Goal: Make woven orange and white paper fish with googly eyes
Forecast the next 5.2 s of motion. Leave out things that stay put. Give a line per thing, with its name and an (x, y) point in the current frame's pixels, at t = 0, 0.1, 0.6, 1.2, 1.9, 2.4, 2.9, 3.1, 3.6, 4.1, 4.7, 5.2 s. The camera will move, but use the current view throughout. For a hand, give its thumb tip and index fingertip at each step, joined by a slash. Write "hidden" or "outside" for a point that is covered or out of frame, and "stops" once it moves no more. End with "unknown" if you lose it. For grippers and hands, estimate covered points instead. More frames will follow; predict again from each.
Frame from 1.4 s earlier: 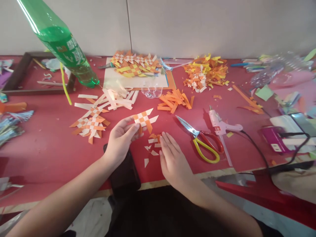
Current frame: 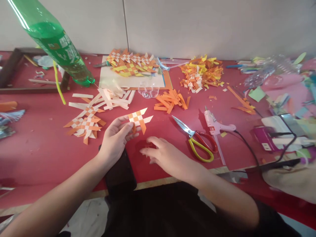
woven orange and white paper fish: (137, 120) (137, 120) (137, 120) (136, 120) (136, 119) (136, 119) (136, 120) (143, 126) (149, 134) stops
bunch of orange and white paper offcuts: (150, 149) (149, 151) (158, 149) (200, 81) hidden hidden hidden hidden hidden hidden hidden hidden
small white triangular paper scrap: (142, 163) (142, 163) (142, 163) (142, 163) (142, 163) (151, 159) (151, 157) (151, 158) (187, 100) (187, 82) hidden hidden
left hand: (134, 123)/(130, 119) (134, 122)/(130, 119) (133, 122)/(129, 119) (132, 121)/(128, 119) (132, 121)/(127, 119) (132, 121)/(128, 120) (132, 121)/(128, 119) (137, 124)/(135, 120) (143, 135)/(147, 126) (125, 156)/(124, 132) (126, 148)/(126, 133) (140, 125)/(130, 109)
right hand: (150, 155)/(140, 154) (150, 154)/(145, 159) (156, 146)/(155, 150) (200, 77)/(196, 79) (156, 154)/(149, 157) (152, 160)/(152, 157) (151, 156)/(151, 158) (150, 156)/(153, 161) (187, 101)/(186, 101) (189, 84)/(187, 82) (166, 92)/(162, 89) (156, 97)/(155, 101)

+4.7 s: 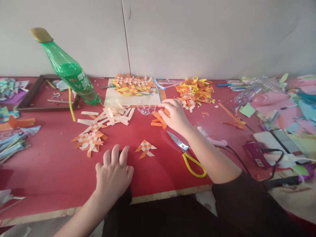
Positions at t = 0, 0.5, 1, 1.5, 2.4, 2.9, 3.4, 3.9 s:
clear flower-shaped plastic container: (147, 108) (147, 109) (140, 123) (139, 124) (141, 129) stops
small googly eye: hidden hidden hidden hidden hidden (149, 144) (159, 143) hidden
left hand: (124, 162)/(125, 147) (136, 142)/(129, 126) (134, 127)/(135, 124) (134, 127)/(135, 124) (137, 132)/(140, 127) (139, 133)/(142, 128) (136, 130)/(137, 124) (138, 133)/(140, 126)
right hand: (160, 110)/(158, 108) (153, 114)/(151, 118) (154, 129)/(149, 127) (153, 132)/(149, 126) (147, 141)/(149, 140) (149, 144)/(154, 142) (158, 143)/(158, 140) (144, 142)/(145, 142)

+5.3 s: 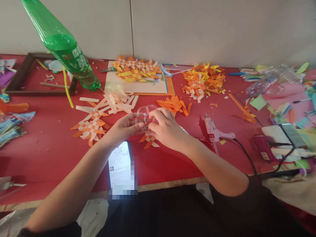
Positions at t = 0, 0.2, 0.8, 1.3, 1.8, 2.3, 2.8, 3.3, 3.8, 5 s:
woven orange and white paper fish: (149, 140) (149, 140) (149, 140) (149, 140) (149, 140) (149, 140) (149, 140) (149, 140) (149, 140) (155, 133)
pink hot glue gun: (213, 132) (213, 132) (213, 132) (213, 132) (213, 132) (213, 132) (213, 132) (213, 132) (213, 132) (202, 130)
clear flower-shaped plastic container: (147, 118) (147, 118) (146, 117) (147, 118) (148, 118) (146, 115) (146, 110) (147, 93) stops
small googly eye: hidden hidden hidden hidden (152, 131) (165, 129) stops
left hand: (145, 124)/(146, 117) (145, 124)/(147, 117) (144, 123)/(145, 116) (144, 123)/(144, 117) (145, 123)/(145, 116) (143, 119)/(142, 114) (137, 113)/(137, 109) (129, 156)/(128, 138) (129, 151)/(127, 139) (156, 132)/(154, 133)
right hand: (151, 129)/(153, 132) (149, 132)/(151, 133) (149, 131)/(152, 132) (151, 129)/(153, 134) (153, 129)/(157, 131) (165, 128)/(165, 127) (157, 106)/(157, 106) (157, 90)/(157, 90) (178, 113)/(178, 104) (198, 131)/(195, 127)

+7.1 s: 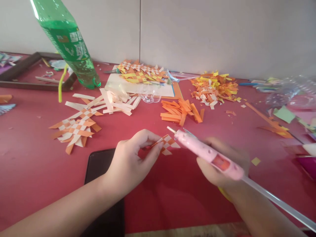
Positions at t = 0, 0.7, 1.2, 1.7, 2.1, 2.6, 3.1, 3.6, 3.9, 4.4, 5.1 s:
woven orange and white paper fish: (166, 144) (158, 137) (164, 143) (171, 156) (170, 159) (171, 156) (173, 155) (174, 155) (174, 155) (173, 158) (163, 150)
pink hot glue gun: (208, 153) (226, 140) stops
small googly eye: (172, 144) (172, 144) (182, 132) (172, 146) (169, 148) (172, 149) (176, 153) (176, 153) (176, 153) (175, 152) hidden
left hand: (160, 144)/(159, 145) (157, 135)/(153, 136) (162, 140)/(157, 141) (169, 151)/(168, 154) (172, 155)/(170, 155) (169, 155)/(170, 154) (168, 158)/(168, 160) (167, 159)/(168, 159) (166, 160)/(168, 160) (163, 153)/(168, 154) (174, 164)/(168, 150)
right hand: (203, 149)/(200, 149) (188, 144)/(183, 146) (184, 135)/(182, 137) (176, 147)/(171, 147) (172, 150)/(168, 151) (173, 156)/(174, 135) (175, 157)/(173, 155) (176, 157)/(175, 158) (177, 157)/(176, 158) (180, 156)/(177, 150) (183, 145)/(180, 146)

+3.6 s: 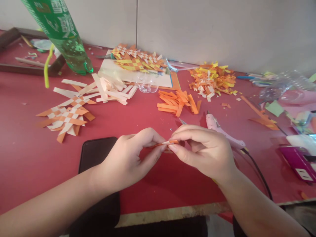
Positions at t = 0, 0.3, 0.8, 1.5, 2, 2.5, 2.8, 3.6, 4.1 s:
woven orange and white paper fish: (169, 144) (170, 144) (168, 146) (158, 138) (155, 128) (156, 130) (157, 134) stops
pink hot glue gun: (219, 129) (219, 129) (219, 129) (219, 129) (216, 132) (214, 143) (213, 156) (212, 155) (223, 125)
left hand: (162, 147)/(163, 148) (161, 148)/(163, 148) (158, 141)/(164, 143) (168, 151)/(164, 138) (156, 127)/(148, 127) (157, 129)/(150, 128) (160, 132)/(152, 131) (159, 133)/(153, 132) (159, 132)/(151, 130)
right hand: (171, 145)/(170, 146) (171, 145)/(171, 146) (175, 144)/(172, 137) (178, 133)/(175, 135) (222, 139)/(220, 132) unknown

